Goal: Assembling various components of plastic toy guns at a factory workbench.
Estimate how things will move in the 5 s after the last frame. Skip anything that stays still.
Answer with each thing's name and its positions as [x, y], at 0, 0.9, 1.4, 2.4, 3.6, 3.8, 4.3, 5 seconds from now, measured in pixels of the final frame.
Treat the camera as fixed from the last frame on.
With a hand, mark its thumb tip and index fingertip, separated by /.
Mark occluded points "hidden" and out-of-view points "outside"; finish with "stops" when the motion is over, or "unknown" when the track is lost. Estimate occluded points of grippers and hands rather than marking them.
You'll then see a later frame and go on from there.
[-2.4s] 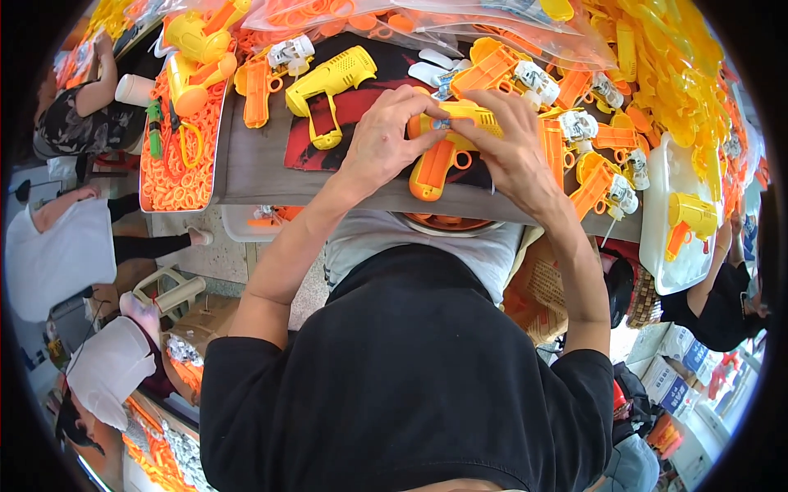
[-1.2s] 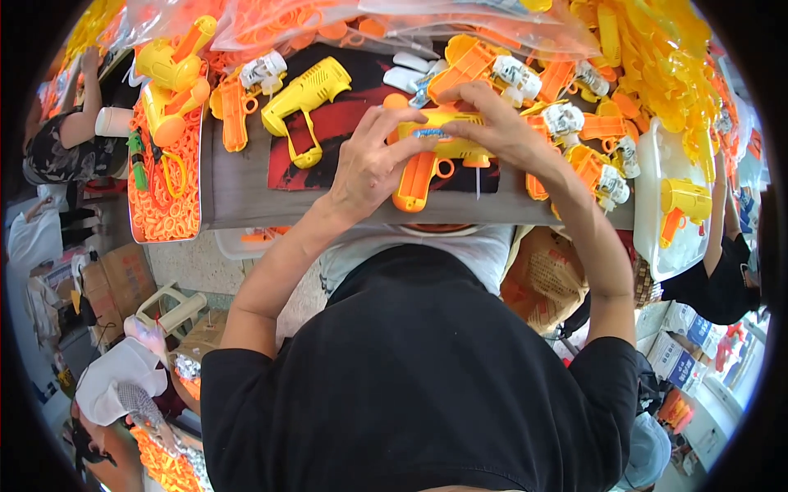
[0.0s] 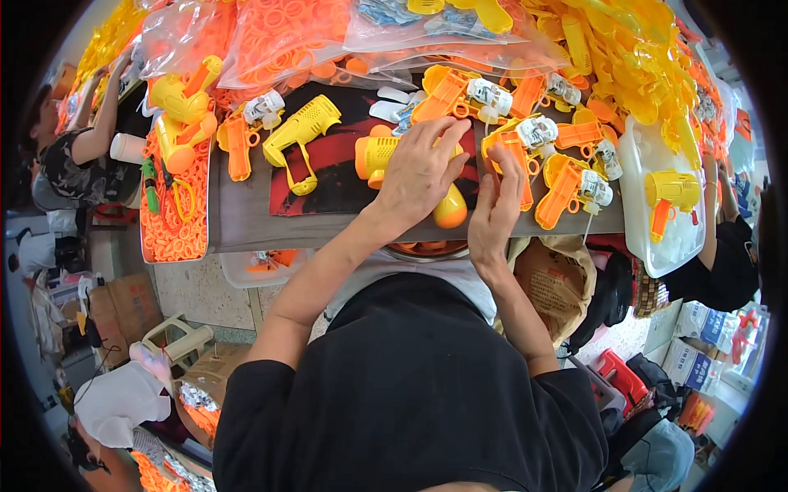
yellow toy gun with orange muzzle: [406, 165] [425, 156] [413, 145] [414, 151] [409, 169] [411, 168] [409, 163] [404, 166]
orange and yellow gun half with white motor: [458, 96] [479, 103] [347, 90] [178, 204] [171, 219] stops
left hand: [459, 153]/[465, 124] [476, 112]/[484, 82] [372, 83]/[364, 49] [189, 222]/[172, 186] [406, 161]/[394, 140] [413, 165]/[396, 140] [414, 162]/[400, 138] [412, 157]/[401, 138]
right hand: [476, 177]/[491, 144] [440, 191]/[434, 158] [441, 188]/[434, 154] [485, 75]/[483, 72] [413, 142]/[416, 136] [418, 142]/[421, 137] [422, 141]/[425, 140] [424, 143]/[428, 142]

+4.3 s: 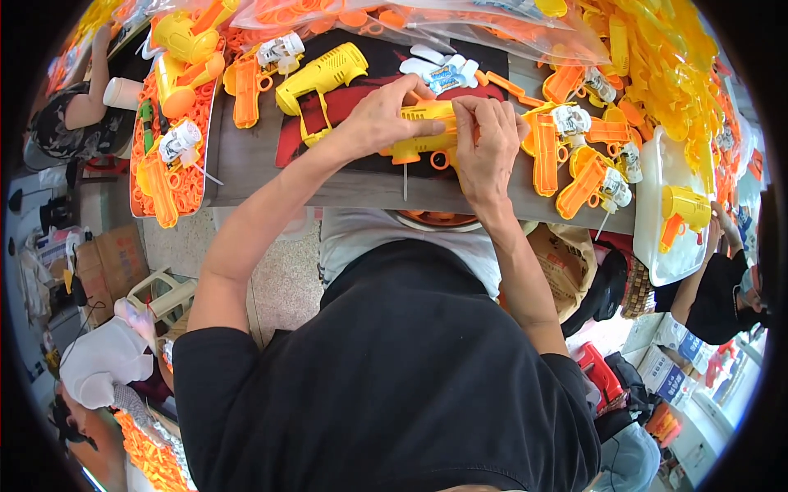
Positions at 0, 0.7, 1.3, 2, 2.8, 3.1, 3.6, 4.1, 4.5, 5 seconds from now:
blue logo sticker: hidden hidden hidden [456, 75] [476, 50] [484, 55] [463, 90] [458, 110] [492, 134] [450, 125]
left hand: [443, 130]/[429, 103] [441, 125]/[429, 103] [433, 147]/[429, 101] [420, 129]/[415, 101] [464, 57]/[453, 47] [461, 52]/[467, 38] [446, 91]/[449, 66] [436, 111]/[439, 80] [426, 129]/[433, 110] [425, 132]/[431, 112]
right hand: [456, 110]/[460, 110] [458, 112]/[462, 112] [451, 120]/[459, 115] [468, 85]/[469, 72] [495, 42]/[489, 44] [498, 70]/[487, 77] [479, 90]/[474, 94] [483, 110]/[481, 113] [512, 138]/[515, 144] [473, 127]/[481, 131]

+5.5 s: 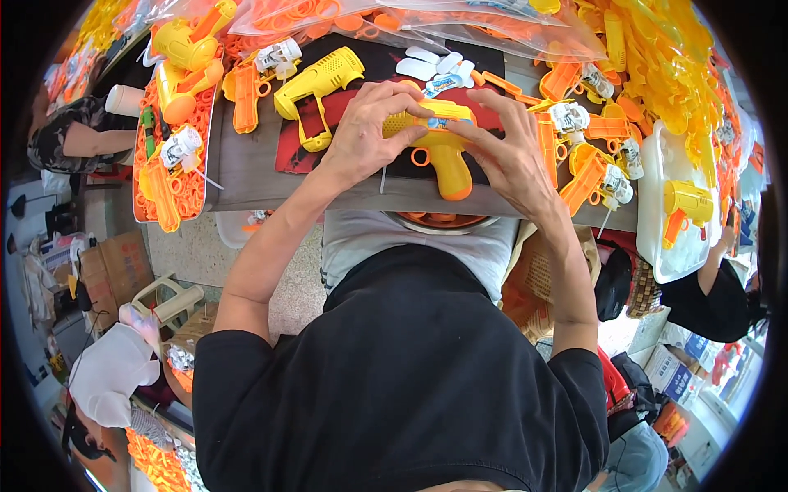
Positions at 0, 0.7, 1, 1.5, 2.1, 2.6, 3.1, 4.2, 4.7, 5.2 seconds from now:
yellow toy gun with orange muzzle: [431, 132] [432, 136] [466, 205] [530, 269] hidden hidden hidden hidden hidden hidden
yellow gun shell with open handle: [318, 80] [318, 80] [318, 80] [318, 80] [359, 71] [397, 110] [385, 117] [261, 83] stops
orange and yellow gun half with white motor: [255, 77] [255, 77] [255, 77] [255, 77] [255, 77] [255, 77] [263, 72] [411, 121] [422, 128] [402, 129]
blue logo sticker: [441, 123] [433, 123] [464, 215] hidden hidden hidden hidden hidden hidden hidden
left hand: [424, 134]/[425, 115] [421, 137]/[427, 119] [356, 113]/[364, 90] [311, 93]/[302, 59] [359, 88]/[344, 54] [371, 100]/[361, 68] [272, 90]/[270, 40] [385, 157]/[422, 94] [390, 158]/[424, 109] [411, 147]/[398, 59]
right hand: [473, 149]/[453, 124] [447, 126]/[448, 105] [475, 231]/[507, 182] [532, 271]/[551, 258] [523, 255]/[515, 246] [400, 181]/[408, 142] [405, 185]/[416, 142] [469, 231]/[458, 192] [684, 102]/[691, 93] [744, 153]/[738, 142]

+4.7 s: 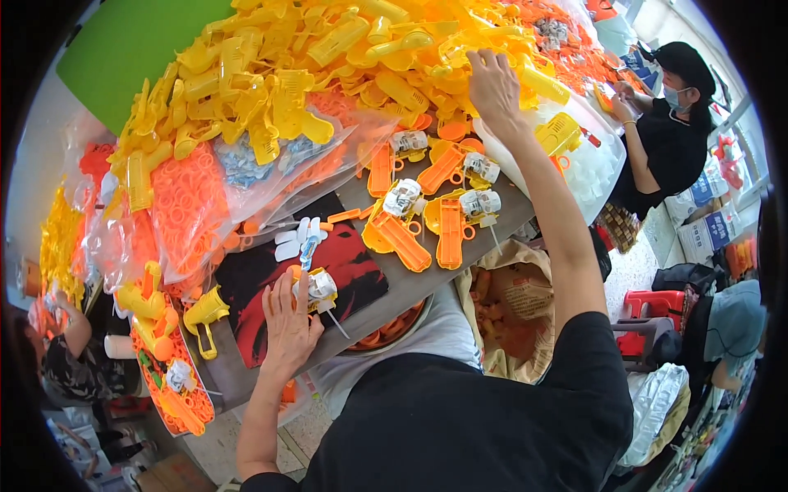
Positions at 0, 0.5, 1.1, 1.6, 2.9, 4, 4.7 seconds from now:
orange and yellow gun half with white motor: [305, 290] [275, 312] [275, 312] [270, 314] [288, 309] [280, 326] [270, 340]
yellow gun shell with open handle: hidden [493, 14] [279, 328] [305, 351] [292, 301] stops
left hand: [311, 318]/[304, 274] [305, 309]/[258, 261] [288, 341]/[278, 288] [307, 361]/[303, 324] [296, 317]/[295, 273] [286, 313]/[265, 279] [308, 322]/[277, 291]
right hand: [473, 72]/[470, 58] [543, 38]/[533, 38] [344, 270]/[331, 251] [339, 292]/[307, 264] [331, 300]/[304, 259] [324, 309]/[310, 264] [305, 327]/[280, 267]

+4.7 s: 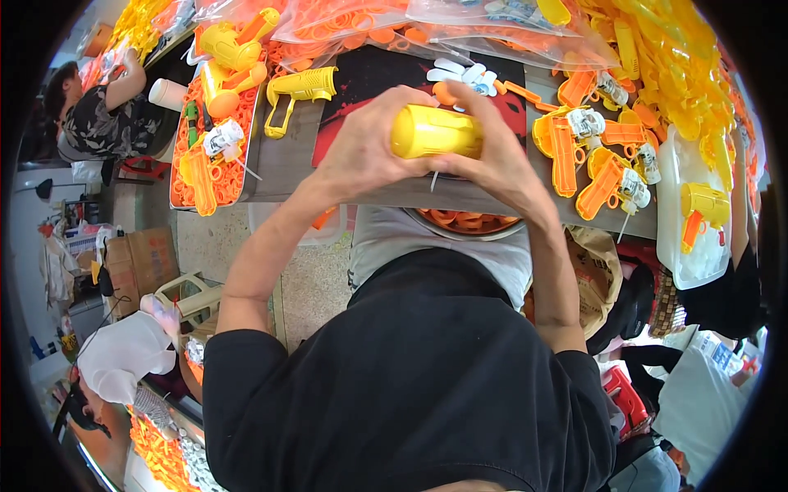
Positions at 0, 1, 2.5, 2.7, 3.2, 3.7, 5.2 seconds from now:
yellow gun shell with open handle: [300, 86] [300, 86] [300, 86] [300, 86] [300, 86] [316, 85] [497, 88]
orange and yellow gun half with white motor: [431, 145] [385, 102] [455, 142] [443, 139] [430, 125] [398, 152] [306, 84]
yellow gun shell with open handle: [436, 132] [377, 90] [455, 129] [442, 128] [431, 114] [409, 138] [310, 78]
left hand: [438, 161]/[432, 107] [386, 116]/[367, 29] [434, 174]/[419, 77] [443, 173]/[425, 91] [428, 154]/[411, 78] [298, 95]/[310, 61] [454, 74]/[462, 62]
right hand: [432, 163]/[448, 88] [462, 149]/[466, 101] [490, 146]/[498, 95] [482, 144]/[492, 95] [461, 160]/[485, 85] [442, 138]/[448, 122] [538, 148]/[520, 124]

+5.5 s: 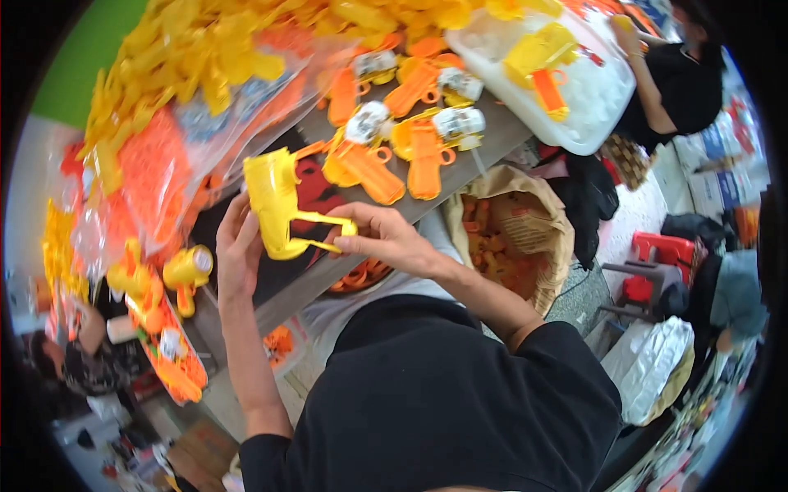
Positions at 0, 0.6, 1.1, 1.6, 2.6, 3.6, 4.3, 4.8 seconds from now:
yellow gun shell with open handle: [275, 204] [545, 208] [517, 181] hidden hidden hidden hidden hidden
orange and yellow gun half with white motor: [362, 150] [362, 150] [362, 150] [362, 150] [362, 150] [286, 244] [283, 244] [261, 255]
yellow gun shell: hidden hidden hidden hidden hidden hidden [174, 66] [216, 195]
left hand: [254, 212]/[257, 188] [296, 220]/[300, 197] [286, 226]/[288, 203] [289, 230]/[289, 209] [264, 239]/[258, 223] [259, 246]/[261, 233] [308, 267]/[264, 235] [228, 221]/[189, 179]
right hand: [340, 242]/[326, 219] [586, 242]/[573, 223] [548, 197]/[539, 194] [490, 134]/[484, 131] [489, 156]/[487, 153] [314, 130]/[301, 125] [180, 54]/[180, 48] [248, 158]/[238, 151]

